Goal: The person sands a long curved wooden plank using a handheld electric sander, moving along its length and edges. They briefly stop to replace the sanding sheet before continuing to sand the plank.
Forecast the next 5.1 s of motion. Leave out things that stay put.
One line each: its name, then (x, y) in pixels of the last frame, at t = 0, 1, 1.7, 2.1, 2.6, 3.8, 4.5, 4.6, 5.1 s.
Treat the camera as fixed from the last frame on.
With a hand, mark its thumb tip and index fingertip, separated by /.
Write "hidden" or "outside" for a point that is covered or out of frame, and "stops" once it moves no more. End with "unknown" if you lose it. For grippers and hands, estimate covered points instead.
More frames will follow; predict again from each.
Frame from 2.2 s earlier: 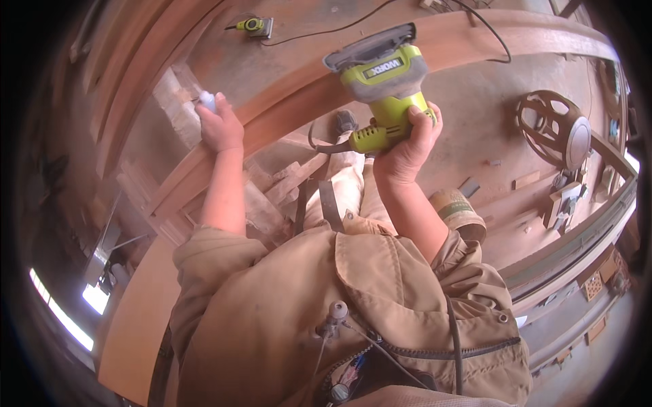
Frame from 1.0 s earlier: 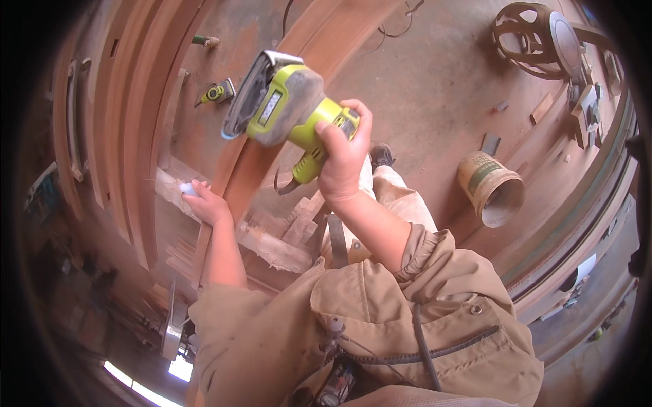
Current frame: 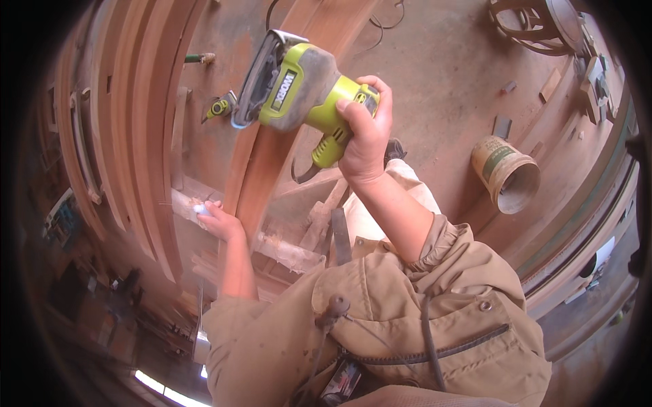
green and grey electric sander: (304, 94) (292, 110) (311, 77) (357, 20) (354, 58) (283, 146) (313, 80) (303, 94) (314, 86)
small white glue bottle with thin nozzle: (203, 210) (203, 208) (204, 206) (205, 206) (212, 200) (207, 205) stops
left hand: (206, 201)/(209, 206) (206, 200)/(209, 205) (206, 198)/(210, 203) (208, 197)/(211, 202) (216, 192)/(215, 196) (210, 196)/(211, 201) stops
right hand: (344, 101)/(358, 80) (330, 117)/(348, 94) (351, 84)/(363, 68) (410, 16)/(400, 14) (397, 65)/(390, 55) (314, 157)/(331, 129) (352, 91)/(362, 70) (343, 106)/(356, 82) (356, 91)/(359, 76)

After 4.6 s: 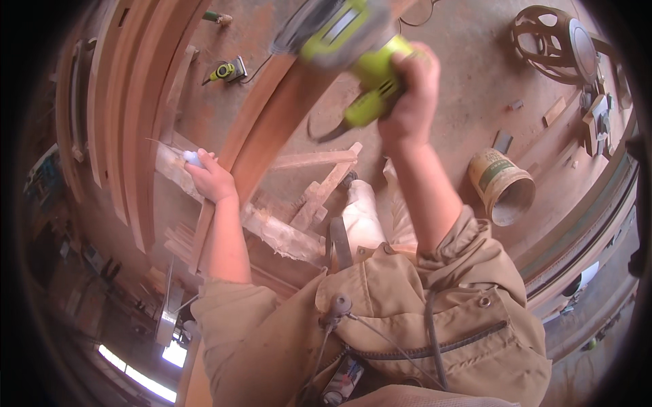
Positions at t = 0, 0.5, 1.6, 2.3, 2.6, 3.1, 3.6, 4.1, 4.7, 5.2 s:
green and grey electric sander: (348, 43) (362, 38) (257, 161) (272, 142) (377, 34) (311, 81) (371, 25) (367, 24) (292, 116) (248, 184)
small white glue bottle with thin nozzle: (194, 159) (194, 158) (192, 157) (193, 156) (194, 155) (193, 158) (195, 155) (194, 157) (197, 153) (183, 231)
left hand: (200, 148)/(201, 158) (201, 148)/(202, 157) (200, 151)/(202, 156) (201, 148)/(200, 158) (200, 147)/(201, 156) (199, 149)/(201, 158) (201, 147)/(202, 157) (201, 148)/(203, 157) (202, 149)/(204, 150) (183, 222)/(189, 223)
right hand: (394, 60)/(402, 47) (409, 49)/(408, 41) (282, 176)/(308, 149) (304, 154)/(327, 128) (431, 32)/(416, 27) (356, 93)/(372, 76) (416, 39)/(414, 34) (423, 34)/(416, 29) (326, 128)/(342, 106) (270, 197)/(289, 173)

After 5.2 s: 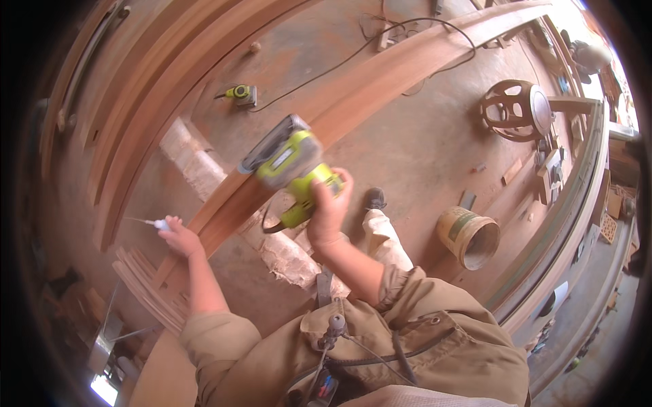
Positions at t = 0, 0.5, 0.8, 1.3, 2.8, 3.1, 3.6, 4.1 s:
green and grey electric sander: (293, 165) (297, 171) (307, 164) (274, 190) (366, 110) (298, 155) (353, 112) (385, 100)
small white glue bottle with thin nozzle: (163, 225) (167, 221) (167, 220) (167, 221) (171, 214) (167, 215) stops
right hand: (319, 179)/(335, 166) (321, 188)/(333, 173) (334, 178)/(332, 169) (298, 207)/(316, 191) (396, 124)/(391, 121) (328, 170)/(341, 162) (381, 130)/(386, 125) (424, 109)/(418, 105)

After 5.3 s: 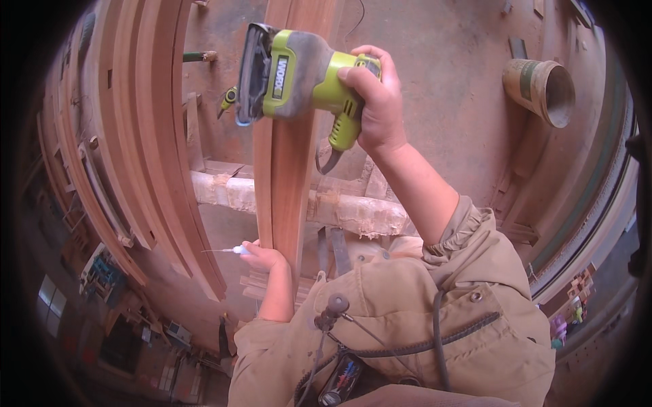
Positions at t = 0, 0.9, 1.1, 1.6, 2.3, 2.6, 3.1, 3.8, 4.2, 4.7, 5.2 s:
green and grey electric sander: (301, 77) (306, 31) (295, 69) (313, 6) (317, 23) (295, 114) (295, 110) (289, 178) (285, 254) (287, 228) (285, 230)
small white glue bottle with thin nozzle: (241, 250) (230, 214) (226, 196) (226, 198) (224, 197) (224, 195) (219, 196) (244, 252) stops
left hand: (241, 242)/(254, 244) (229, 209)/(243, 207) (230, 185)/(239, 192) (231, 187)/(236, 197) (229, 186)/(237, 193) (228, 187)/(235, 192) (225, 195)/(232, 191) (248, 248)/(250, 249) stops
right hand: (346, 65)/(353, 50) (351, 24)/(357, 15) (337, 66)/(345, 50) outside outside (333, 113)/(343, 89) (338, 102)/(341, 84) (322, 186)/(329, 159) (306, 257)/(315, 234) (312, 231)/(320, 208) (312, 234)/(317, 211)

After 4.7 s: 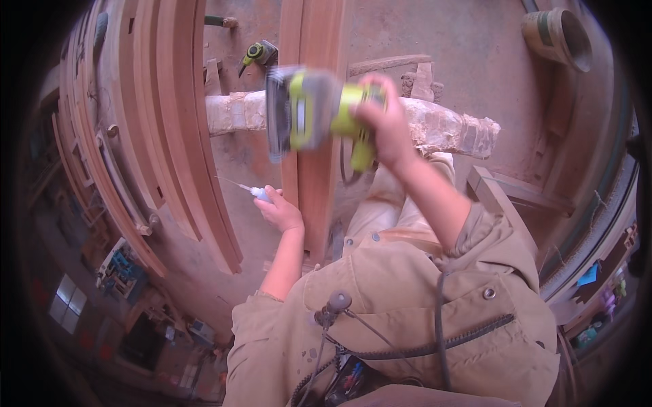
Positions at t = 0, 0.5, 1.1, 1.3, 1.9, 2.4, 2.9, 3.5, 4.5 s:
green and grey electric sander: (318, 110) (316, 110) (319, 40) (309, 149) (308, 105) (297, 28) (291, 137) (271, 140) (335, 141)
right hand: (353, 106)/(361, 87) (353, 107)/(358, 89) (362, 40)/(368, 28) (340, 153)/(353, 128) (343, 106)/(356, 84) (316, 5)/outside (281, 168)/(263, 145) (265, 154)/(254, 139) (368, 158)/(370, 109)

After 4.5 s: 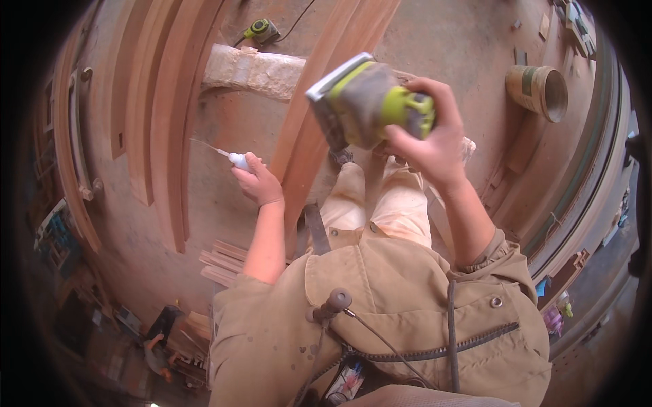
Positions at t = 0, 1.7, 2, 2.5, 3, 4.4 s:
green and grey electric sander: (367, 105) (380, 107) (318, 99) (295, 65) (302, 42) (376, 22)
small white glue bottle with thin nozzle: (239, 161) (271, 146) (238, 162) (242, 160) stops
left hand: (247, 152)/(246, 159) (285, 142)/(278, 149) (244, 155)/(244, 161) (249, 156)/(248, 163) stops
right hand: (393, 127)/(409, 86) (413, 124)/(427, 93) (305, 128)/(299, 100) (293, 70)/(291, 44) (297, 55)/(296, 21) (399, 46)/(420, 22)

